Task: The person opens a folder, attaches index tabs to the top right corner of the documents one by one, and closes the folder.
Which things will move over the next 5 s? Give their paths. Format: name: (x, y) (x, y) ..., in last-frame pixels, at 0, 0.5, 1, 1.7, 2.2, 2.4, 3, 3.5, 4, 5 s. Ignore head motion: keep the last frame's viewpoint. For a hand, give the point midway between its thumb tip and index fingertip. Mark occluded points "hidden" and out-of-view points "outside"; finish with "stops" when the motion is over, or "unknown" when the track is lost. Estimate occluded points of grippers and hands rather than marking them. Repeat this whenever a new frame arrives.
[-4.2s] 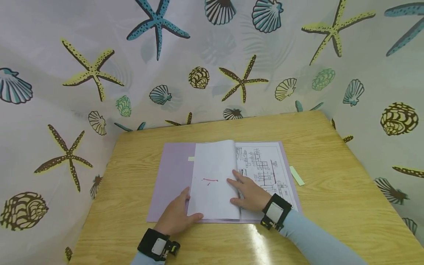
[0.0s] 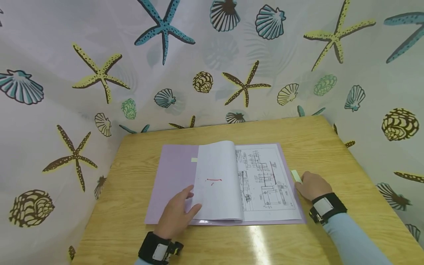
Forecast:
pale green index tab pad: (297, 177) (296, 172) (275, 175) (241, 191) (236, 200) (234, 197) (236, 196) (235, 195) stops
left hand: (199, 192) (203, 191) (218, 190) (235, 187) (235, 197) (233, 194) (235, 193) (234, 192) (231, 188) (229, 189)
right hand: (297, 183) (295, 175) (275, 177) (244, 191) (238, 198) (235, 195) (236, 195) (235, 194) (235, 191) (232, 193)

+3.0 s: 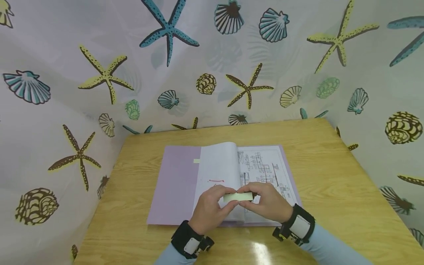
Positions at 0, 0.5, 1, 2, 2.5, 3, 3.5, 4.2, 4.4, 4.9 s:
pale green index tab pad: (239, 197) (236, 197) (238, 196) (236, 195) (233, 194) (234, 195) (254, 187) (288, 173) (293, 182) (302, 180)
single pale green index tab: hidden hidden hidden (233, 191) (223, 189) (217, 188) (214, 189) stops
left hand: (238, 194) (236, 193) (234, 189) (231, 190) (225, 185) (216, 183) (213, 184) stops
right hand: (239, 196) (238, 195) (237, 192) (235, 194) (236, 192) (240, 192) (263, 184) (292, 170) (298, 170) (304, 166)

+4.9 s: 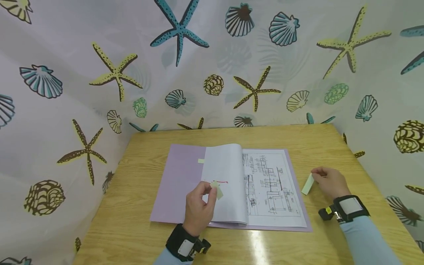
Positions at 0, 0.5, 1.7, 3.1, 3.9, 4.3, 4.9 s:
single pale green index tab: (217, 190) (217, 191) (222, 193) (240, 207) (247, 201) (276, 171) (285, 162)
left hand: (216, 186) (216, 187) (222, 190) (236, 206) (245, 198) (249, 204) (257, 215)
right hand: (309, 171) (312, 176) (292, 171) (241, 201) (246, 194) (275, 167) (282, 159)

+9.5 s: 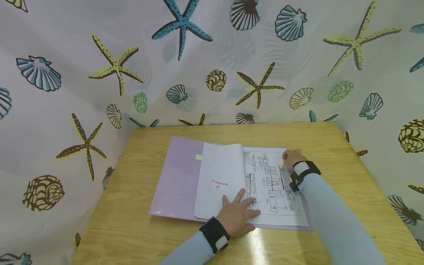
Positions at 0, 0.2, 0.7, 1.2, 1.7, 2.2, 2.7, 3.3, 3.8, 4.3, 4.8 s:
right hand: (282, 158) (281, 159) (281, 161) (279, 161) (279, 157) (283, 153) (281, 154) (279, 157) (282, 156) (284, 157) (273, 189)

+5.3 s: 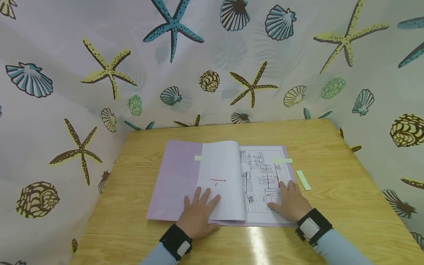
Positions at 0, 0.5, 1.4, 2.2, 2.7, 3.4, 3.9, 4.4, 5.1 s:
single pale green index tab: (283, 160) (283, 160) (283, 160) (283, 160) (283, 160) (283, 160) (283, 160) (283, 160) (279, 147)
right hand: (272, 190) (272, 189) (271, 190) (273, 191) (272, 191) (269, 189) (268, 189) (267, 186) (282, 169)

